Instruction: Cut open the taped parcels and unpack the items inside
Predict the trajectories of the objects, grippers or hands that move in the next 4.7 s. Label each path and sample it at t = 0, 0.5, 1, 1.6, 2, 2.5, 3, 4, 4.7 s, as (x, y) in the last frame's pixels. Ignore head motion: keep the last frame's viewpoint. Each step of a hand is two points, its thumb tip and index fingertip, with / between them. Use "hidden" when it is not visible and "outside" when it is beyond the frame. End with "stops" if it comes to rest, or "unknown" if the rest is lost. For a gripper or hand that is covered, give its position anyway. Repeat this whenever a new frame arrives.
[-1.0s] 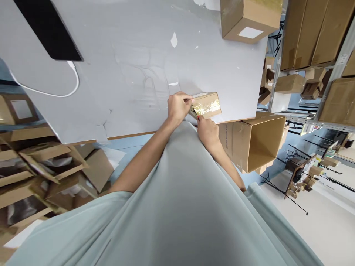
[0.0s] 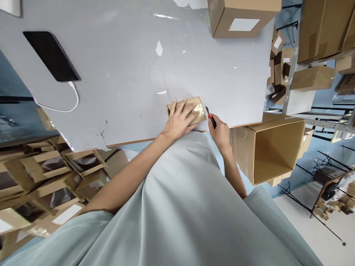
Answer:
red and black utility knife: (212, 119) (205, 116) (204, 119) (206, 126) (205, 123) (206, 124) (203, 117) (203, 115) (205, 119)
right hand: (210, 119)/(208, 117) (204, 116)/(205, 113) (208, 120)/(209, 119) (207, 126)/(209, 124) (206, 122)/(207, 120) (206, 123)/(207, 120) (205, 121)/(205, 117) (203, 118)/(204, 116) (205, 124)/(204, 123)

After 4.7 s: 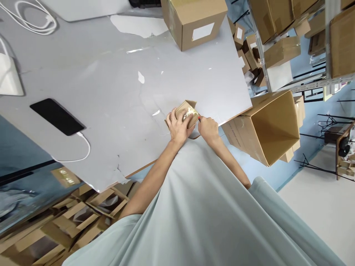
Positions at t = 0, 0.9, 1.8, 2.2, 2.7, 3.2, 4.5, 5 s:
small taped cardboard box: (184, 116) (184, 117) (183, 118) (184, 117) (172, 131) (167, 121) (169, 126) (169, 124)
red and black utility knife: (200, 118) (198, 112) (214, 108) (213, 112) (212, 116) stops
left hand: (195, 123)/(193, 115) (194, 125)/(193, 117) (185, 137)/(152, 124) (187, 133)/(167, 116) (160, 150)/(144, 131) (164, 133)/(151, 128) (156, 140)/(149, 136) (178, 117)/(181, 116)
right hand: (202, 122)/(201, 123) (200, 117)/(197, 117) (214, 112)/(214, 108) (203, 108)/(201, 106) (186, 120)/(183, 121) (184, 117)/(182, 113) (195, 117)/(188, 113) (191, 121)/(185, 120)

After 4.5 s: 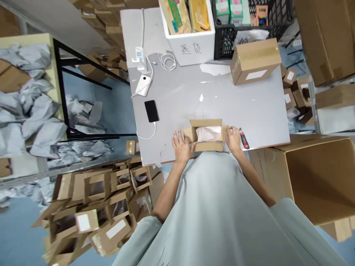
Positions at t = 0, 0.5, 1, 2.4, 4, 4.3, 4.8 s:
small taped cardboard box: (206, 135) (210, 134) (211, 132) (199, 140) stops
small orange illustrated booklet: (209, 134) hidden hidden (227, 136) (209, 133) (208, 131) (206, 127)
left hand: (194, 142)/(191, 138) (216, 131)/(218, 130) (216, 129)/(216, 129) (205, 136)/(208, 136) (202, 142)/(205, 138) (202, 139)/(205, 139) (199, 136)/(200, 132)
right hand: (228, 135)/(224, 130) (224, 137)/(220, 135) (224, 136)/(220, 134) (236, 137)/(238, 142) (210, 136)/(208, 135) (212, 136)/(215, 142) (215, 141)/(218, 147)

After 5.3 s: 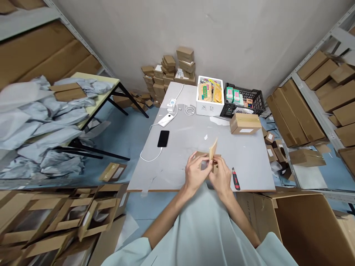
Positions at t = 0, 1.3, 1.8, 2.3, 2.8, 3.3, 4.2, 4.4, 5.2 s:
left hand: (209, 161)/(211, 161) (199, 153)/(196, 146) (206, 155)/(201, 150) (217, 162)/(216, 155) (207, 156)/(205, 159) (207, 156)/(206, 156) (203, 155)/(202, 158) (203, 154)/(202, 158) (210, 157)/(210, 155)
right hand: (210, 163)/(209, 160) (221, 157)/(220, 161) (221, 154)/(221, 150) (216, 155)/(216, 155) (220, 155)/(218, 154) (207, 162)/(208, 154) (217, 157)/(216, 156) (217, 156)/(216, 156) (206, 158)/(206, 155)

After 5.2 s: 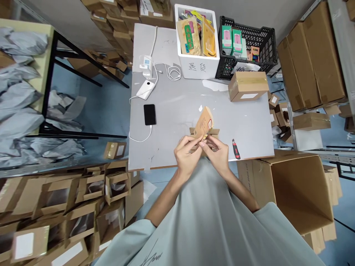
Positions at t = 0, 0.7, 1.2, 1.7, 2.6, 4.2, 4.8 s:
small orange illustrated booklet: (204, 124) (209, 139) (206, 131) (207, 140) (205, 140) (184, 141) (173, 153)
left hand: (204, 140)/(204, 137) (200, 143)/(200, 143) (207, 146)/(207, 142) (196, 140)/(196, 138) (196, 143)/(192, 134) (185, 141)/(192, 140) (175, 148)/(184, 152)
right hand: (198, 142)/(200, 136) (214, 140)/(212, 139) (200, 147)/(202, 139) (216, 141)/(210, 142) (218, 142)/(218, 134) (179, 156)/(182, 149) (181, 159)/(181, 159)

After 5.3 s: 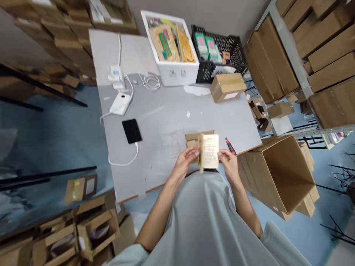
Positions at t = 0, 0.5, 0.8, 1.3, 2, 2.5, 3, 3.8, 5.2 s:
small orange illustrated booklet: (209, 151) (219, 138) (229, 133) (233, 129) (234, 126) (234, 125) (235, 124) (235, 125) (259, 48)
left hand: (200, 154)/(198, 150) (216, 139)/(209, 136) (229, 137)/(222, 131) (232, 136)/(222, 128) (236, 133)/(225, 125) (235, 132)/(225, 124) (237, 131)/(225, 123) (234, 133)/(225, 124) (242, 71)/(236, 60)
right hand: (217, 153)/(215, 155) (226, 141)/(222, 138) (236, 136)/(230, 134) (241, 129)/(234, 129) (243, 125)/(234, 127) (243, 124)/(233, 126) (243, 123)/(233, 126) (244, 123)/(234, 126) (256, 87)/(250, 86)

